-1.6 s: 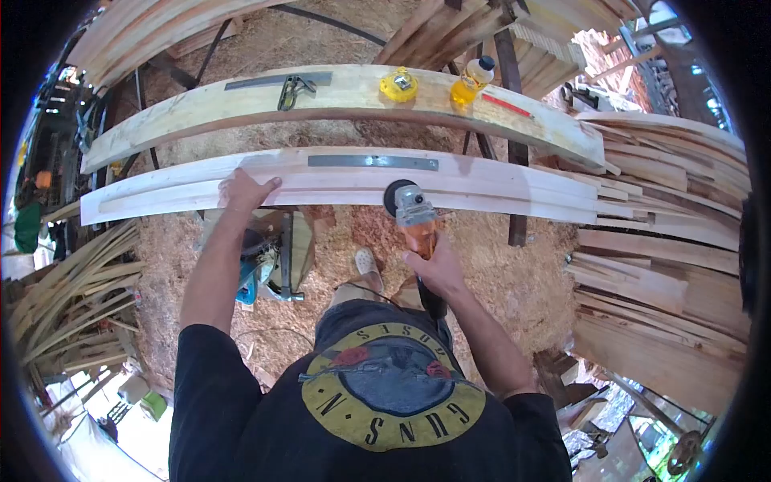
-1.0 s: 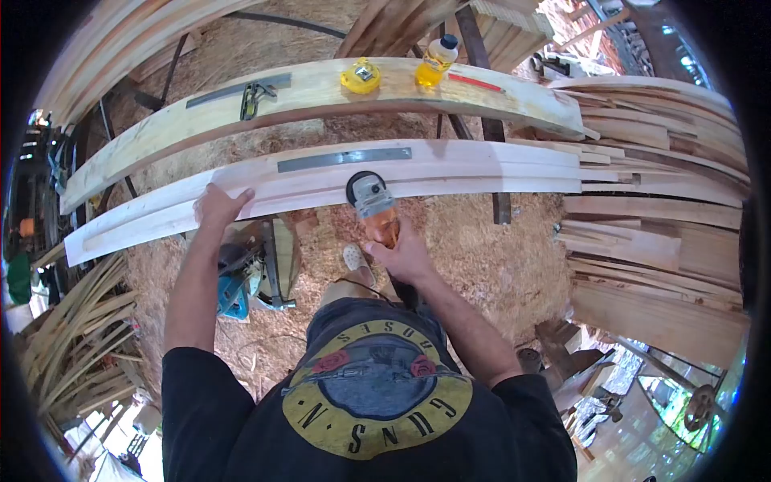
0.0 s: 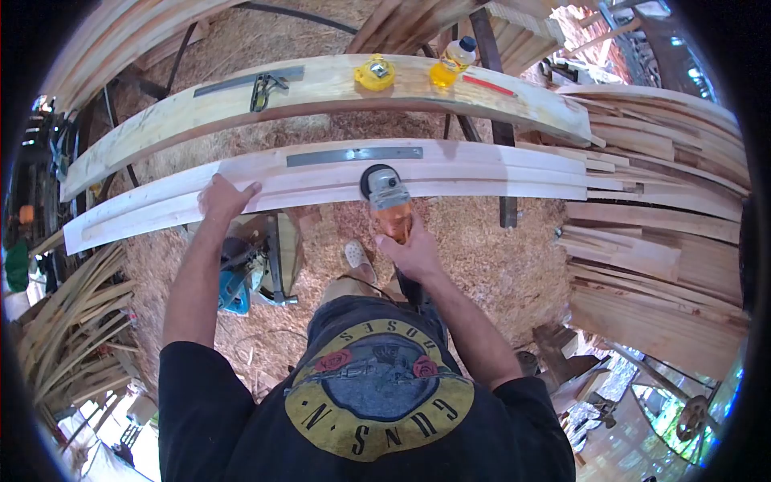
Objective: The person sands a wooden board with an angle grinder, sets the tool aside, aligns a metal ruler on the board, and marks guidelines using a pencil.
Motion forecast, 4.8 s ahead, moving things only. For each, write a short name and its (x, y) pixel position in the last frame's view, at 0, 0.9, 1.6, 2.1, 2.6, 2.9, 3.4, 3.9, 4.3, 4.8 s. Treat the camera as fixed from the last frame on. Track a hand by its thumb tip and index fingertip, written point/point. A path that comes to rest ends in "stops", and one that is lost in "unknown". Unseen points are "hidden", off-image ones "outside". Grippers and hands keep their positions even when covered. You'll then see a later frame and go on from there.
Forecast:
orange and grey angle grinder: (394, 219) (397, 224) (435, 222) (484, 220) (510, 219) (496, 219) (522, 216) (550, 216) (564, 215) (561, 213)
left hand: (259, 188)/(217, 182) (258, 187)/(215, 183) (257, 187)/(213, 181) (253, 188)/(207, 179) (251, 188)/(209, 182) (248, 189)/(207, 180) (245, 190)/(209, 183) (240, 191)/(205, 205) stops
right hand: (380, 238)/(403, 219) (382, 242)/(403, 223) (422, 239)/(441, 221) (469, 231)/(483, 220) (498, 227)/(508, 221) (486, 229)/(499, 221) (516, 225)/(524, 219) (545, 221)/(549, 220) (558, 218)/(561, 218) (556, 218)/(559, 217)

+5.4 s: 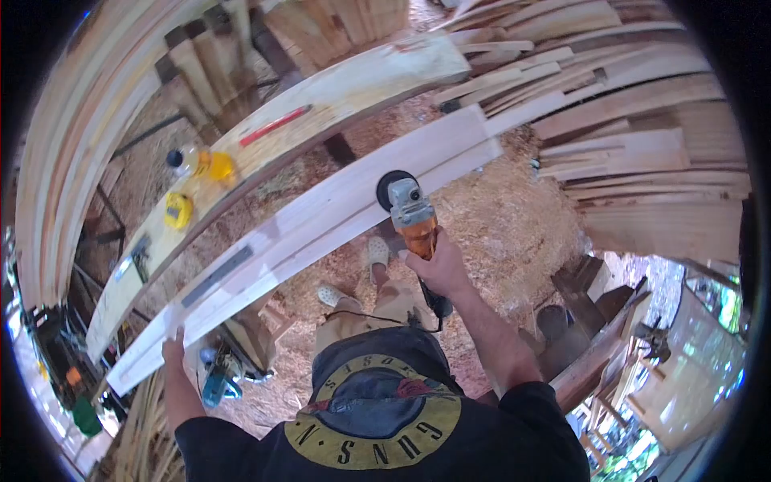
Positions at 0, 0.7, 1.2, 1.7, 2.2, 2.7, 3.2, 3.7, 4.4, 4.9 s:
orange and grey angle grinder: (418, 233) (301, 315) (379, 255) (361, 256) (357, 258) (273, 314) (230, 340) (211, 387) (238, 447) outside
left hand: (180, 326)/(172, 340) (184, 326)/(175, 337) (183, 326)/(176, 337) (183, 326)/(174, 336) (184, 326)/(176, 336) (183, 329)/(176, 337) (273, 382)/(288, 367) (251, 426)/(262, 404) (268, 453)/(268, 441) outside
right hand: (403, 253)/(425, 232) (297, 341)/(309, 301) (362, 272)/(376, 253) (346, 279)/(363, 253) (343, 278)/(358, 257) (272, 337)/(280, 310) (224, 370)/(225, 352) (222, 395)/(210, 371) (250, 448)/(245, 440) (307, 367)/(310, 364)

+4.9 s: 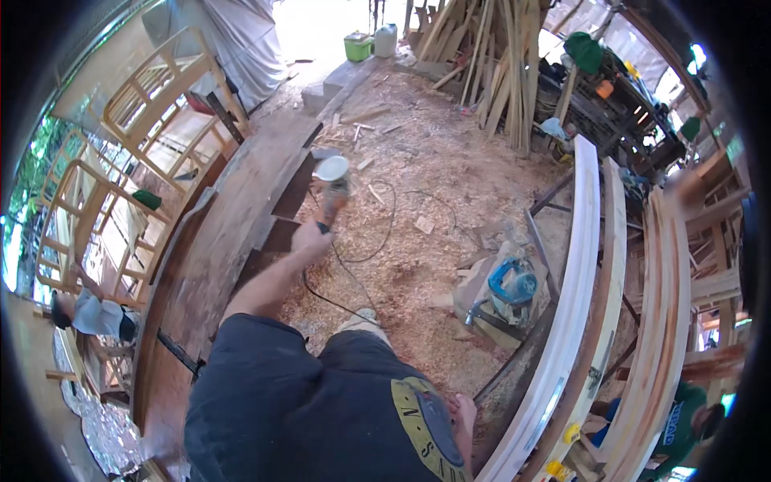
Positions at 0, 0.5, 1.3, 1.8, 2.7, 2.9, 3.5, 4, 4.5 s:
orange and grey angle grinder: (330, 202) (252, 205) (259, 193) hidden hidden hidden hidden hidden hidden
flat steel ruler: (551, 402) (551, 402) (551, 402) (551, 402) (537, 415) (538, 414) (531, 412) (518, 460) outside
left hand: (333, 234)/(316, 227) (252, 225)/(240, 222) (284, 242)/(279, 227) (477, 344)/(476, 338) (547, 408)/(551, 408) (549, 407)/(553, 408) (545, 403)/(550, 406) (529, 457)/(532, 459) outside
right hand: (458, 395)/(455, 394) (434, 397)/(435, 402) (421, 404)/(421, 410) (425, 460)/(421, 461) outside outside outside outside outside

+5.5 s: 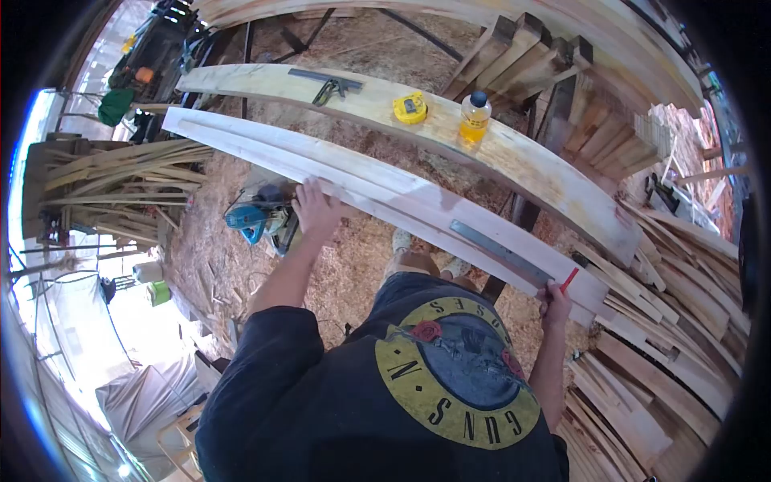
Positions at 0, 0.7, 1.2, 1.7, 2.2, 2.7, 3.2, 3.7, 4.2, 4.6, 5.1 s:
left hand: (338, 199)/(315, 178) (396, 218)/(361, 187) stops

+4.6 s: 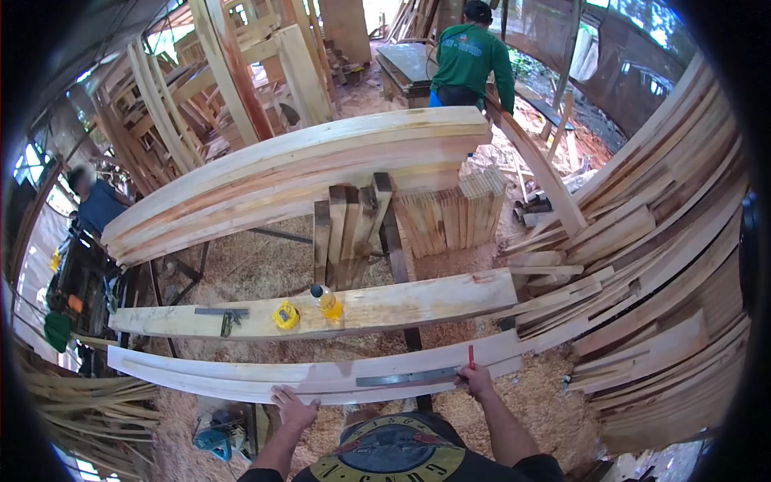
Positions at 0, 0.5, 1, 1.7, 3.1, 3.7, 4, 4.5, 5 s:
flat steel ruler: (408, 377) (412, 377) (418, 375) (445, 366) stops
red carpenter pencil: (471, 358) (469, 360) (477, 357) (506, 349) (507, 351) (526, 360) (531, 372) (511, 378) (504, 380)
left hand: (319, 401)/(282, 388) (363, 395)/(362, 380) (368, 388)/(371, 377) (396, 380)/(402, 372) (406, 380)/(411, 369) stops
right hand: (458, 367)/(458, 371) (460, 369)/(456, 375) (464, 364)/(460, 368) (499, 358)/(498, 355) (500, 363)/(494, 358) (517, 359)/(509, 353) (524, 364)/(512, 363) (497, 368)/(500, 362) (492, 368)/(497, 364)

